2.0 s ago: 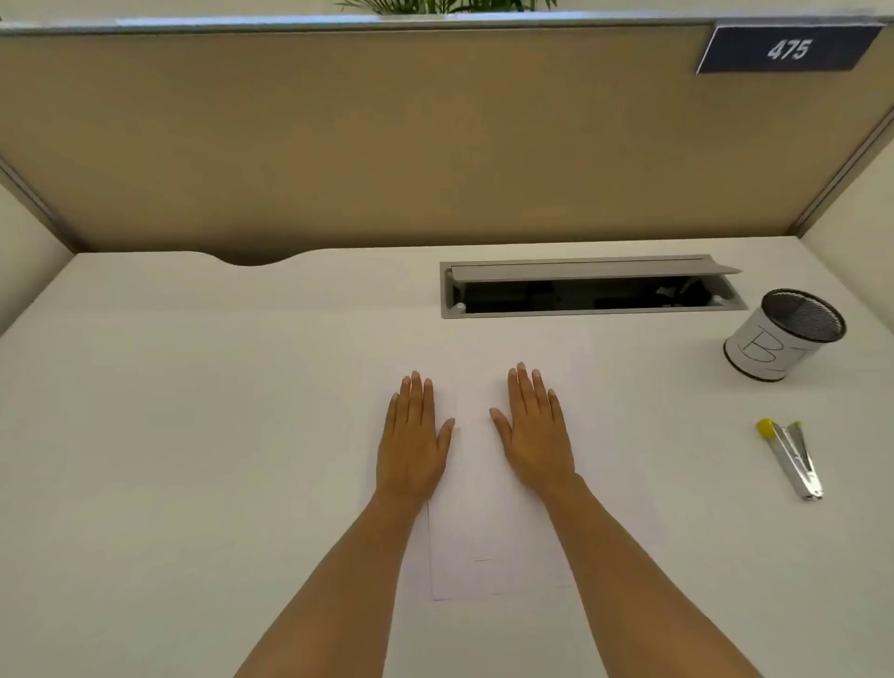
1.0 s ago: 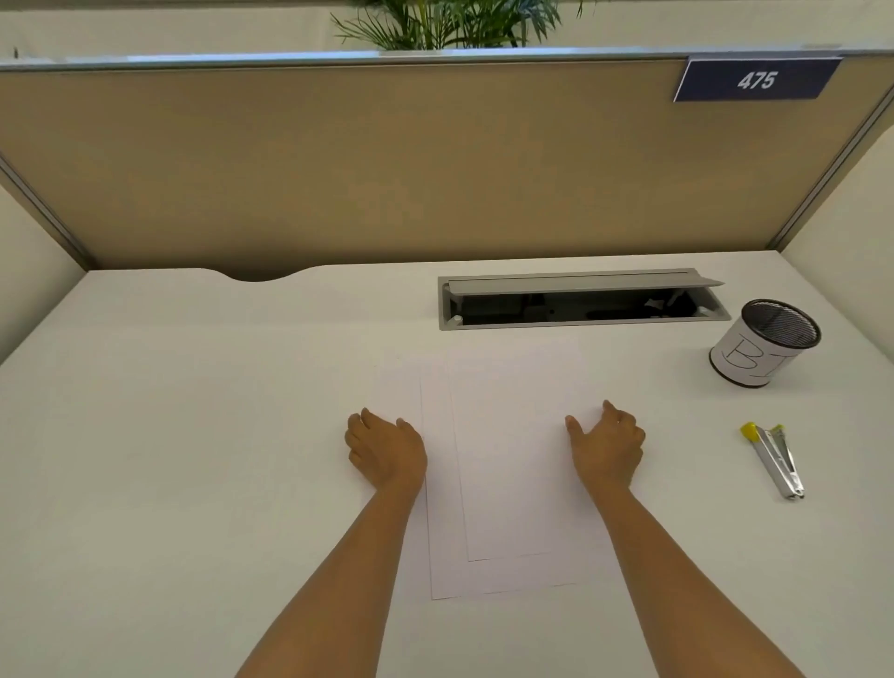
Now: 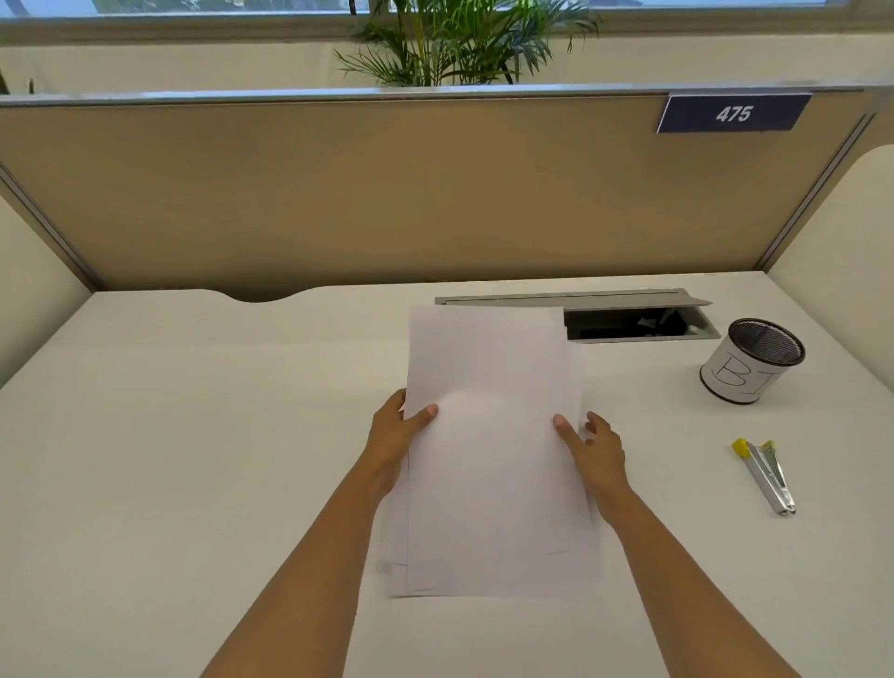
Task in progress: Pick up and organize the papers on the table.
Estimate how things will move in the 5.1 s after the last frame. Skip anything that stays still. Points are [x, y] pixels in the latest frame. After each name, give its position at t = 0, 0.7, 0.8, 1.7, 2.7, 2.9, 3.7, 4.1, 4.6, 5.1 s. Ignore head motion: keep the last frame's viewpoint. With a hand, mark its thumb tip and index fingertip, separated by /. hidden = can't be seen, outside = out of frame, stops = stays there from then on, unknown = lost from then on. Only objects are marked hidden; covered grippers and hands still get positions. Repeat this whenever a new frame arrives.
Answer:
stack of white papers: [493, 445] [500, 327] [500, 343] [456, 272] [499, 433] [503, 436] [511, 351] [511, 347] [517, 346] [499, 330]
left hand: [439, 405]/[428, 389] [443, 322]/[430, 297] [454, 327]/[434, 306] [412, 303]/[409, 287] [397, 411]/[393, 400] [401, 404]/[395, 404] [395, 362]/[403, 351] [405, 366]/[413, 355] [401, 355]/[412, 344] [389, 360]/[404, 347]
right hand: [556, 416]/[586, 412] [555, 341]/[568, 324] [549, 352]/[566, 335] [566, 341]/[569, 330] [566, 411]/[593, 393] [571, 420]/[597, 390] [601, 371]/[607, 352] [588, 378]/[595, 364] [605, 349]/[623, 330] [618, 340]/[625, 327]

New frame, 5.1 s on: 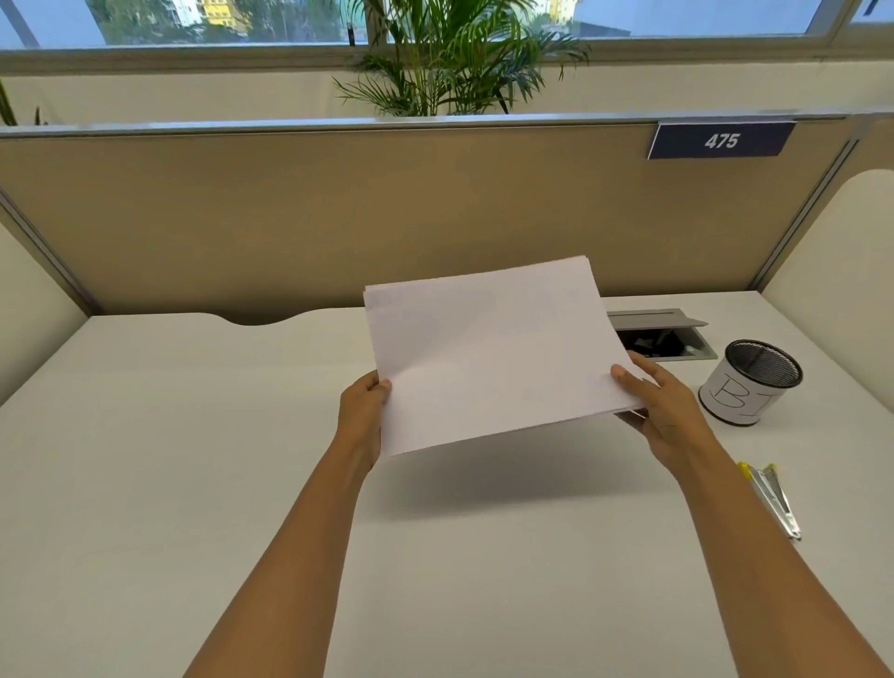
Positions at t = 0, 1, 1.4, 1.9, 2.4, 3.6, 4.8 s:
stack of white papers: [496, 355] [504, 330] [495, 351] [497, 357] [498, 360] [529, 309] [485, 307]
left hand: [386, 385]/[401, 372] [417, 336]/[419, 325] [420, 363]/[414, 349] [427, 368]/[427, 355] [430, 382]/[427, 369] [471, 383]/[476, 370] [435, 381]/[437, 366]
right hand: [615, 364]/[621, 350] [546, 352]/[545, 330] [530, 371]/[543, 351] [529, 378]/[541, 366] [528, 401]/[540, 391] [540, 349]/[549, 351] [685, 440]/[700, 422]

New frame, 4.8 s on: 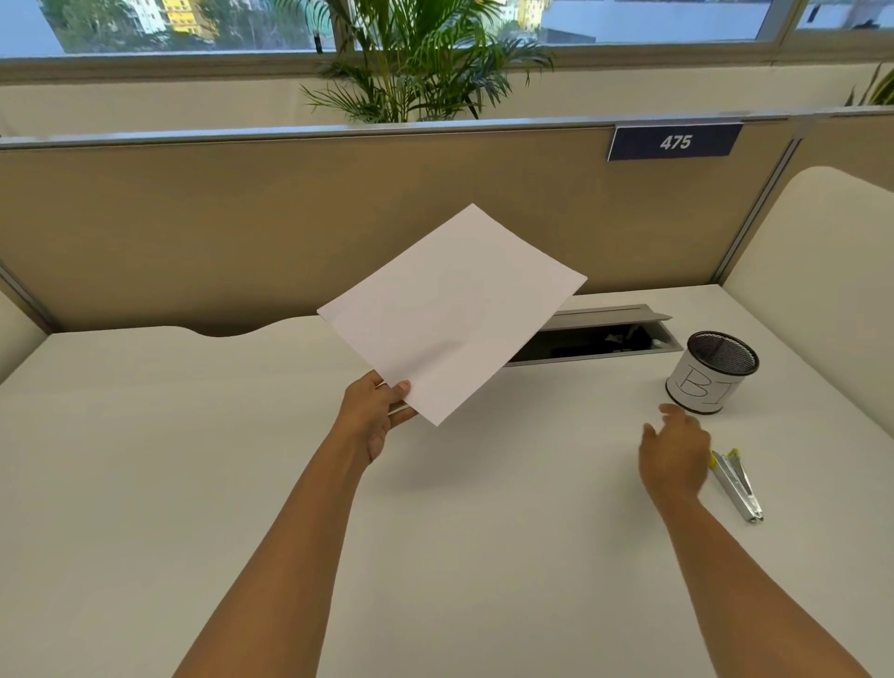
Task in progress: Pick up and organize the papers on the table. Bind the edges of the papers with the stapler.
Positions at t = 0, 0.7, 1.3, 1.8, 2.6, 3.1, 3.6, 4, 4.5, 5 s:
stack of white papers: [454, 309] [441, 311] [448, 304] [461, 296] [477, 297] [478, 299] [475, 300] [475, 293] [473, 292] [468, 288]
silver stapler with yellow tips: [736, 484] [719, 451] [503, 429] [479, 436] [463, 441] [465, 442] [463, 440] [458, 436] [458, 432] [455, 421]
left hand: [408, 384]/[409, 369] [395, 383]/[397, 369] [400, 377]/[403, 362] [407, 371]/[410, 355] [416, 373]/[418, 356] [416, 373]/[418, 357] [413, 374]/[417, 355] [411, 368]/[414, 350] stops
right hand: [653, 430]/[666, 412] [716, 465]/[737, 456] [504, 397]/[475, 413] [472, 396]/[454, 419] [445, 402]/[436, 422] [447, 407]/[437, 425] [444, 406]/[435, 424] [444, 398]/[428, 414] [433, 408]/[449, 391] [438, 414]/[457, 407]

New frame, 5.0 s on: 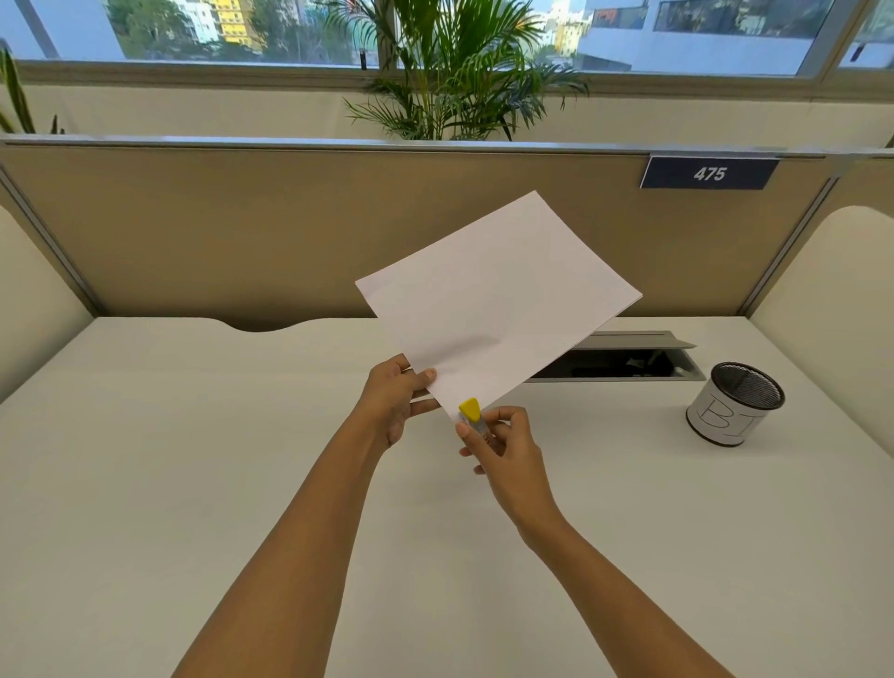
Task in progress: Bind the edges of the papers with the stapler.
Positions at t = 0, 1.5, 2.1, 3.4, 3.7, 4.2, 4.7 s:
stack of white papers: [497, 302] [504, 323] [502, 351] [497, 357] [511, 368] [512, 366] [477, 406]
silver stapler with yellow tips: [481, 428] [491, 432] [474, 414] [645, 305] [659, 298] [679, 320] [657, 347]
left hand: [434, 372]/[437, 355] [431, 372]/[439, 356] [452, 325]/[469, 329] [443, 274]/[456, 255] [443, 270]/[457, 250] [416, 259]/[420, 239] [416, 280]/[426, 285]
right hand: [461, 421]/[479, 416] [496, 424]/[477, 402] [462, 402]/[471, 385] [610, 280]/[603, 294] [622, 283]/[624, 280] [623, 296]/[628, 292] [619, 313]/[617, 337]

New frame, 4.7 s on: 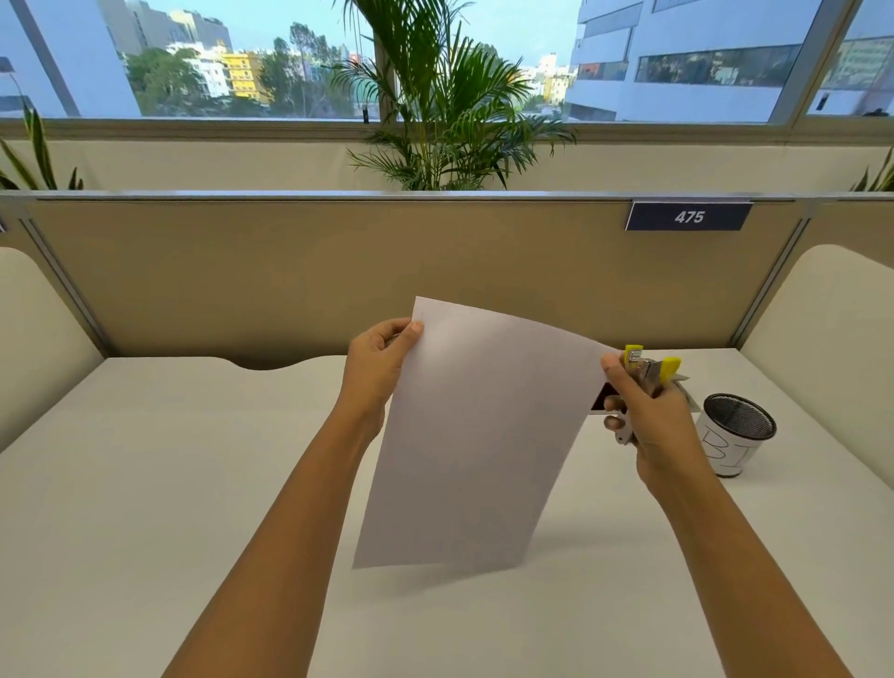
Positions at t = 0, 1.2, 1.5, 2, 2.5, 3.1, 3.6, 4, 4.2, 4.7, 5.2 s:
stack of white papers: [478, 440] [451, 541] [451, 547] [446, 548] [443, 548] [451, 522] [455, 533] [451, 544] [455, 552] stops
silver stapler with yellow tips: [644, 382] [498, 400] [495, 406] [491, 407] [495, 405] [519, 394] [508, 399] [498, 405] [502, 407] stops
left hand: [418, 322]/[428, 326] [457, 402]/[460, 404] [459, 403]/[461, 406] [457, 402]/[459, 404] [459, 402]/[458, 398] [474, 383]/[465, 375] [475, 387]/[471, 385] [476, 397]/[475, 403] [472, 407]/[472, 412] stops
right hand: [608, 350]/[607, 372] [486, 407]/[500, 419] [479, 407]/[490, 390] [476, 406]/[487, 388] [478, 406]/[491, 390] [501, 399]/[507, 380] [493, 397]/[507, 384] [483, 405]/[496, 392] [485, 406]/[500, 393] [486, 410]/[490, 397] [490, 409]/[500, 395]

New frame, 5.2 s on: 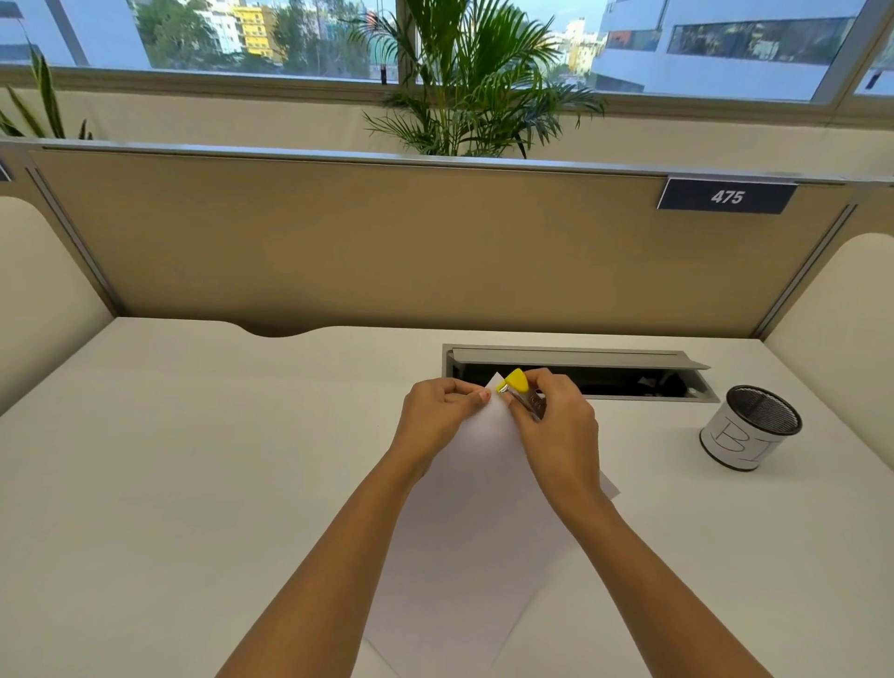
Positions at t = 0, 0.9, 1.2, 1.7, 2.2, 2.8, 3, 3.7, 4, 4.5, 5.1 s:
silver stapler with yellow tips: [522, 391] [533, 386] [524, 387] [516, 392] [511, 392] [534, 384] [524, 383] [521, 387] [516, 380] [524, 372] [527, 378]
left hand: [483, 383]/[482, 389] [483, 385]/[482, 388] [479, 383]/[477, 384] [482, 385]/[478, 384] [483, 384]/[477, 384] [484, 389]/[481, 390] [495, 382]/[488, 387] [485, 389]/[481, 390] [489, 393]/[484, 394] [471, 405]/[470, 408] [457, 399]/[459, 398]
right hand: [509, 389]/[520, 375] [504, 383]/[518, 386] [510, 378]/[514, 380] [505, 386]/[514, 370] [500, 388]/[516, 366] [503, 381]/[516, 403] [494, 377]/[504, 400] [495, 385]/[510, 397] [500, 383]/[509, 393] [498, 371]/[508, 399] [496, 379]/[512, 399]

